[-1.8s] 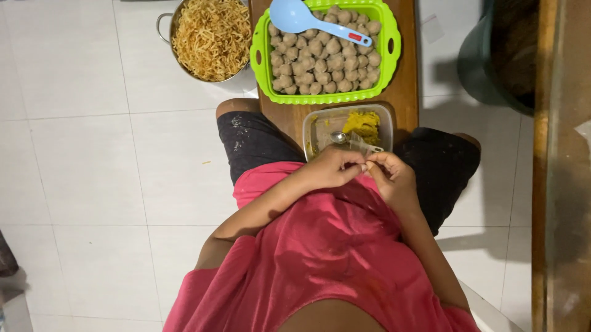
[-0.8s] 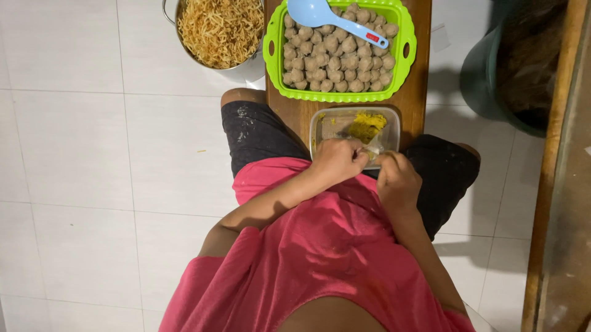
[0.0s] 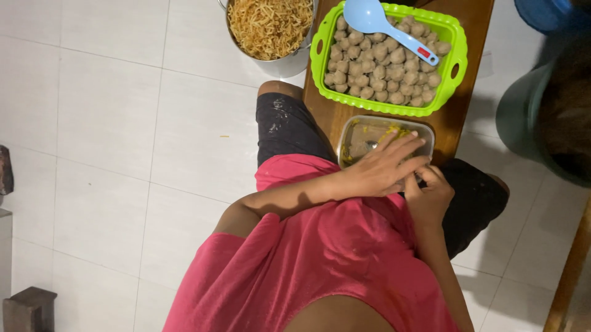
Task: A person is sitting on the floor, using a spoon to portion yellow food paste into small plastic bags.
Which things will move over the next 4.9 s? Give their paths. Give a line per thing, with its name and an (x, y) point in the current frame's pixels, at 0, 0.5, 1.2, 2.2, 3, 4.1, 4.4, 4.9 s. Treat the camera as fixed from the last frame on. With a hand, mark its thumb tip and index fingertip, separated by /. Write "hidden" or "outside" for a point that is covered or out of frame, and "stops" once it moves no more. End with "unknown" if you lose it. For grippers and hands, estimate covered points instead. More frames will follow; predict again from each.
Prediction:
small clear plastic bag: (412, 173) (408, 171) hidden (363, 146) (347, 141) (343, 148) (340, 152) (338, 152)
metal spoon with cream handle: (375, 147) (375, 147) (375, 147) (391, 159) (388, 163) (408, 152) (401, 158) (386, 153)
left hand: (402, 185)/(427, 159) (406, 180)/(415, 161) (387, 203)/(396, 181) (375, 162)/(373, 145) (360, 157)/(359, 140) (348, 159)/(352, 142) (343, 163)/(346, 145) (343, 163)/(346, 145)
right hand: (410, 171)/(407, 169) (403, 170)/(405, 164) (381, 186)/(385, 182) (404, 173)/(411, 170) (389, 172)/(395, 173) (411, 162)/(412, 171) (397, 162)/(401, 167) (386, 160)/(388, 153)

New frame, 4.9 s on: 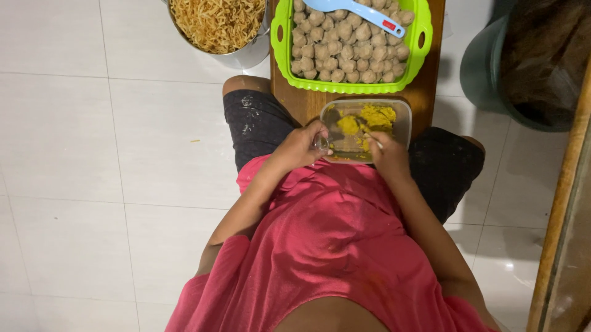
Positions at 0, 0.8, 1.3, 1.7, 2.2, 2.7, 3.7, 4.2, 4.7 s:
small clear plastic bag: (320, 144) (319, 144) (318, 145) (316, 144) (315, 144) (335, 134) (370, 150) (369, 144) (361, 139)
metal spoon with cream handle: (368, 136) (376, 135) (351, 135) (346, 138) (351, 140) (387, 136) (382, 148) (393, 150) (399, 145)
left hand: (327, 155)/(327, 136) (328, 154)/(328, 136) (326, 154)/(326, 136) (326, 153)/(326, 135) (323, 154)/(322, 137) (341, 146)/(343, 125) (370, 161)/(375, 142) (367, 154)/(372, 134) (370, 146)/(366, 129)
right hand: (369, 142)/(369, 134) (379, 143)/(382, 141) (355, 145)/(357, 140) (347, 146)/(348, 142) (357, 141)/(355, 140) (398, 141)/(395, 137) (379, 150)/(379, 148) (400, 156)/(398, 156) (408, 154)/(407, 148)

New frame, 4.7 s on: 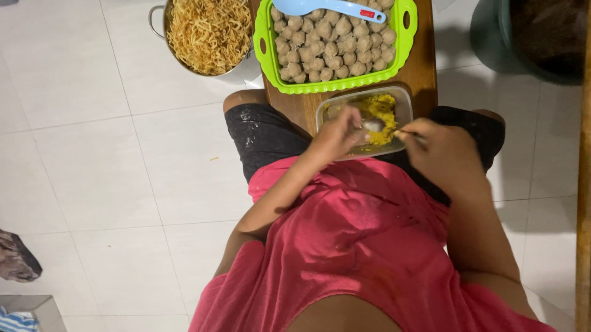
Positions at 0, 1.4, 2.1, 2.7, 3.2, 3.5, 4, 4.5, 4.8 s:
small clear plastic bag: (356, 131) (316, 121) (301, 126) (299, 126) (301, 126) (301, 126) (299, 127) (300, 127) (306, 128)
metal spoon with cream handle: (394, 131) (372, 134) (350, 128) (358, 126) (366, 127) (373, 134) (346, 141) (336, 125) (339, 112)
left hand: (367, 137)/(359, 121) (332, 129)/(318, 115) (317, 130)/(302, 120) (316, 129)/(302, 119) (318, 130)/(303, 119) (318, 131)/(304, 119) (318, 131)/(303, 119) (319, 131)/(303, 119) (323, 132)/(309, 120)
right hand: (403, 139)/(401, 133) (373, 141)/(379, 137) (351, 133)/(349, 126) (357, 135)/(356, 135) (366, 133)/(363, 131) (377, 142)/(378, 139) (352, 147)/(353, 146) (341, 128)/(340, 126) (343, 114)/(342, 113)

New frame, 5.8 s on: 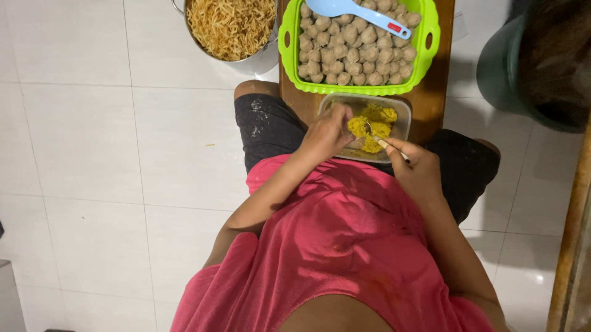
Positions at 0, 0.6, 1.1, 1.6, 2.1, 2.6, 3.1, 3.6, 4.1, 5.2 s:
small clear plastic bag: (347, 132) (370, 139) (369, 137) (359, 131) (326, 132) (311, 131) stops
metal spoon with cream handle: (380, 141) (376, 142) (386, 141) (398, 138) (392, 154) (384, 153) (371, 143) (374, 137) (369, 124) (354, 148)
left hand: (351, 138)/(349, 116) (369, 152)/(372, 131) (366, 147)/(370, 126) (368, 136)/(362, 120) (342, 125)/(341, 107) (325, 124)/(324, 107) stops
right hand: (388, 148)/(384, 137) (380, 144)/(377, 146) (388, 151)/(393, 161) (410, 144)/(406, 140) (397, 164)/(398, 162) (387, 162)/(387, 160) (376, 155)/(376, 147) (377, 144)/(377, 138) (374, 138)/(371, 127) (363, 147)/(359, 143)

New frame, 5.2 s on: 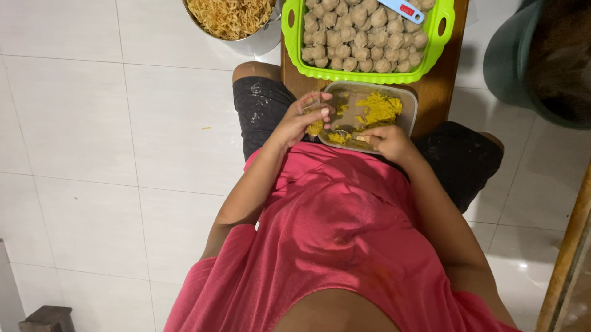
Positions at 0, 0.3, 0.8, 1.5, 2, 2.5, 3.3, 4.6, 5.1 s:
small clear plastic bag: (315, 119) (318, 128) (345, 126) (363, 129) (362, 126) (344, 134) (368, 137) (401, 144) (408, 147)
metal spoon with cream handle: (357, 137) (381, 131) (391, 137) (383, 139) (402, 136) (390, 143) hidden (412, 156) (412, 156)
left hand: (327, 112)/(329, 95) (333, 128)/(338, 102) (354, 133)/(357, 108) (366, 138)/(373, 118) (371, 136)/(375, 115) (356, 125)/(372, 104) (382, 123)/(383, 113) (407, 126)/(406, 117) (419, 131)/(415, 123)
right hand: (367, 137)/(363, 132) (389, 133)/(386, 127) (402, 141)/(396, 133) (392, 144)/(392, 147) (417, 142)/(413, 141) (397, 153)/(396, 143) (390, 139)/(397, 123) (429, 143)/(421, 148) (425, 146)/(425, 146)

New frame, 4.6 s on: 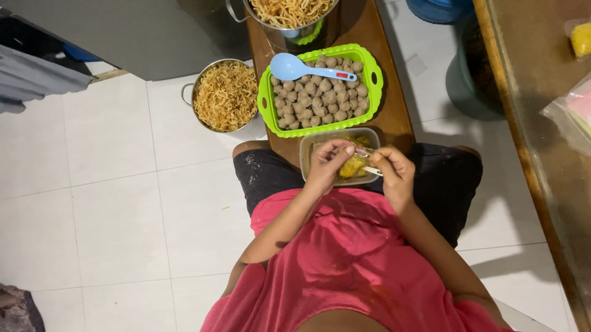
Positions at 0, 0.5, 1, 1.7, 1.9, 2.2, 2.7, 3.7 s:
small clear plastic bag: (355, 161) (357, 161) (360, 163) (362, 164) (363, 166) (364, 167) (364, 169) (355, 163)
left hand: (353, 146)/(351, 140) (359, 146)/(355, 142) (358, 144)/(356, 141) (368, 149)/(366, 145) (368, 154)/(366, 149) (368, 156)/(366, 151) (369, 159)/(367, 156) (348, 145)/(351, 146)

